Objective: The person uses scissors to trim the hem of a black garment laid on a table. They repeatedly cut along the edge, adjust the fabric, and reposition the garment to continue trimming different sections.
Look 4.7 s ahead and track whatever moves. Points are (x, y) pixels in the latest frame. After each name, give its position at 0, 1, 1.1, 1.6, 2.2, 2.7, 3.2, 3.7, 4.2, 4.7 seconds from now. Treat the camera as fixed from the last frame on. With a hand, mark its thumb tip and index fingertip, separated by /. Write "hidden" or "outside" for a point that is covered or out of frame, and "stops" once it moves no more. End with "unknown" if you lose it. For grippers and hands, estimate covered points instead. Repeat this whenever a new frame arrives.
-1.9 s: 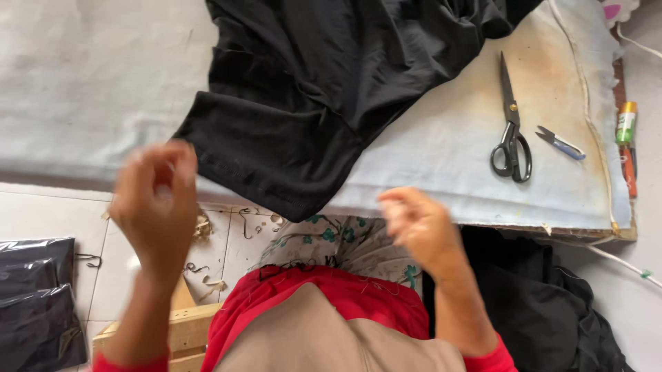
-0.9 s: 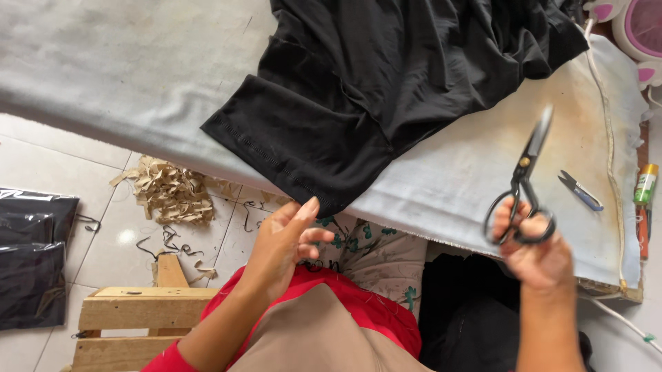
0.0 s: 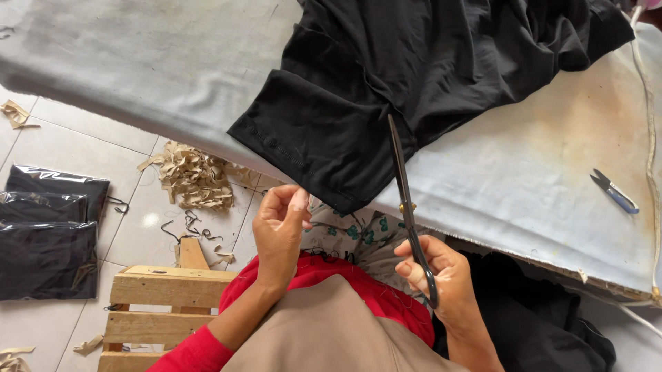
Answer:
large black tailor scissors: (408, 209) (444, 219) (446, 214) (447, 214) (448, 211) (436, 243) (428, 238) (424, 233) (419, 230) (417, 230)
left hand: (303, 193)/(306, 197) (329, 162)/(307, 191) (327, 163)/(306, 191) (326, 161)/(310, 190) (326, 162)/(316, 188) (317, 172)/(336, 170) (317, 178)/(336, 177) (315, 182)/(339, 171) (318, 178)/(340, 160) (322, 182)/(328, 171)
right hand: (398, 264)/(399, 255) (452, 266)/(477, 240) (456, 256)/(481, 232) (463, 252)/(485, 228) (471, 232)/(500, 236) (433, 286)/(458, 264) (421, 280)/(452, 263) (415, 272)/(439, 256) (416, 268)/(440, 256) (421, 264)/(440, 259)

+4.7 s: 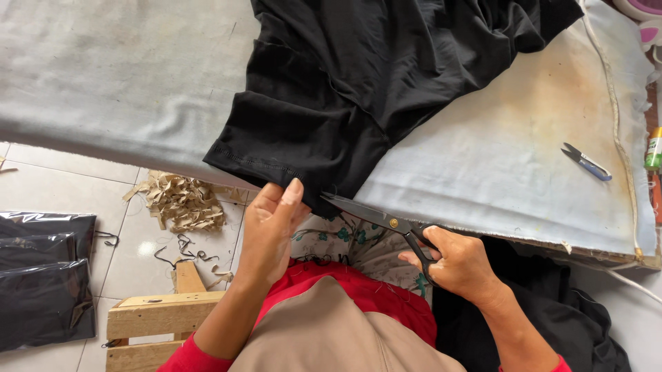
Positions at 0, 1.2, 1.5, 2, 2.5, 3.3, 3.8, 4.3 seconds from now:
large black tailor scissors: (394, 223) (386, 214) (391, 214) (379, 211) (376, 208) (367, 201) stops
black garment: (369, 75) (368, 74) (367, 73) (370, 71) (369, 70) (351, 58) (348, 56) (346, 57)
left hand: (296, 190)/(301, 177) (284, 190)/(303, 172) (289, 191)/(302, 173) (310, 210)/(301, 179) (315, 206)/(296, 167) (260, 184)/(258, 199) (260, 183)/(257, 197) (251, 179)/(251, 183)
right hand: (406, 255)/(424, 248) (394, 255)/(416, 238) (403, 248)/(423, 242) (386, 251)/(408, 236) (383, 252)/(406, 233) (375, 244)/(404, 230) (369, 247)/(398, 227) (371, 239)/(404, 233)

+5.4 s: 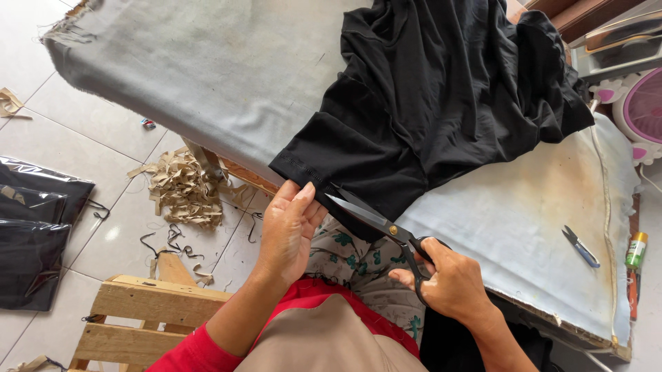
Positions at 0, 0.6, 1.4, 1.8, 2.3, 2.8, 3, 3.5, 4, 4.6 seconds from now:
large black tailor scissors: (394, 230) (387, 221) (391, 222) (389, 217) (381, 211) (384, 210) (382, 205) (383, 206) (385, 209) (397, 211)
black garment: (439, 109) (440, 108) (438, 106) (439, 106) (435, 103) (433, 99) (433, 98) (430, 97) (433, 97) (439, 92)
left hand: (311, 185)/(320, 171) (315, 185)/(321, 173) (319, 196)/(319, 174) (321, 198)/(322, 180) (313, 188)/(312, 159) (318, 195)/(318, 161) (322, 195)/(320, 168) (329, 200)/(323, 160) (317, 186)/(316, 159) (348, 196)/(345, 173)
right hand: (391, 275)/(425, 266) (385, 264)/(420, 260) (393, 270)/(428, 259) (394, 257)/(424, 254) (382, 257)/(413, 245) (384, 258)/(416, 246) (382, 253)/(415, 244) (381, 253)/(416, 245) (392, 248)/(421, 250) (395, 253)/(427, 252)

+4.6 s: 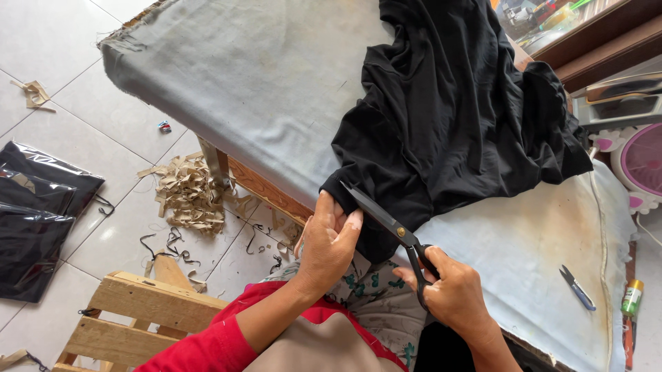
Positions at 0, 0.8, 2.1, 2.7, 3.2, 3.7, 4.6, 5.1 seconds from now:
large black tailor scissors: (401, 232) (410, 237) (382, 40) outside (502, 238) (433, 332) (429, 313) (424, 308)
black garment: (451, 126) (454, 125) (452, 120) (493, 53) (466, 171) (470, 181) (463, 176) (460, 176)
left hand: (359, 212)/(358, 190) (368, 223)/(357, 224) (344, 191)/(342, 169) (400, 133)/(399, 86) (386, 253)/(393, 252) (389, 248)/(391, 262) (390, 252)/(378, 271) (388, 253)/(384, 271)
right hand: (396, 273)/(428, 275) (407, 276)/(435, 282) (380, 80)/(387, 85) outside (488, 278)/(483, 271) outside/(448, 364) (415, 342)/(445, 350) (408, 339)/(440, 348)

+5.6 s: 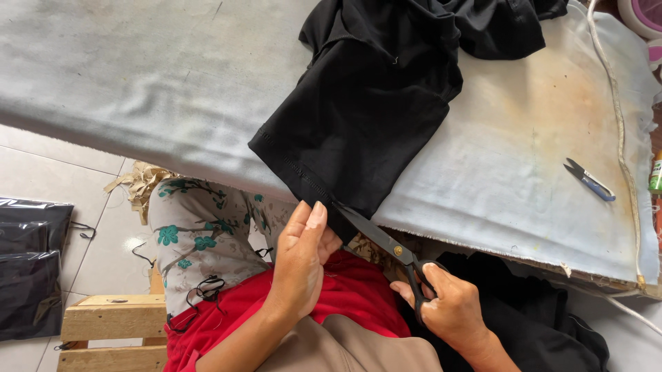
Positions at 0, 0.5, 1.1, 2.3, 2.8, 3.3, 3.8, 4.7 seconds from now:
large black tailor scissors: (399, 251) (394, 245) (393, 240) (396, 234) (397, 236) (391, 231) (393, 227) (398, 222)
black garment: (384, 74) (389, 73) (396, 68) (398, 62) (399, 60) stops
left hand: (322, 207)/(316, 228) (338, 224)/(341, 188) (347, 226)/(346, 186) (339, 212)/(337, 174) (331, 201)/(332, 167) (323, 202)/(323, 160) (337, 207)/(333, 166) (315, 187)/(313, 154)
right hand: (393, 284)/(426, 294) (382, 285)/(419, 284) (379, 282)/(417, 280) (390, 271)/(424, 281) (387, 282)/(425, 280) (380, 274)/(418, 274) (380, 272)/(421, 266) (395, 260)/(429, 267)

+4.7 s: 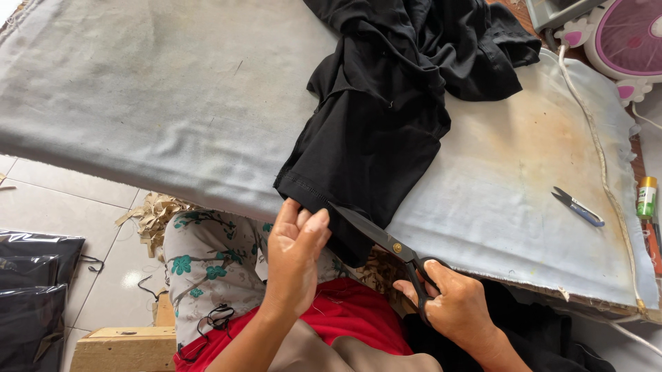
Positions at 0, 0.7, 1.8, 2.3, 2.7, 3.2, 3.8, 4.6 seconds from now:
large black tailor scissors: (398, 248) (402, 246) (401, 244) (399, 240) (396, 237) (395, 234) (395, 232) (407, 195)
left hand: (323, 214)/(320, 186) (338, 227)/(336, 191) (351, 234)/(338, 189) (353, 235)/(344, 196) (358, 237)/(347, 195) (361, 240)/(334, 189) (364, 242)/(339, 195) (363, 244)/(330, 190)
right hand: (397, 284)/(430, 290) (402, 281)/(432, 286) (393, 291)/(431, 283) (398, 278)/(430, 282) (391, 282)/(427, 276) (392, 280)/(428, 274) (390, 282)/(429, 271) (393, 240)/(397, 219)

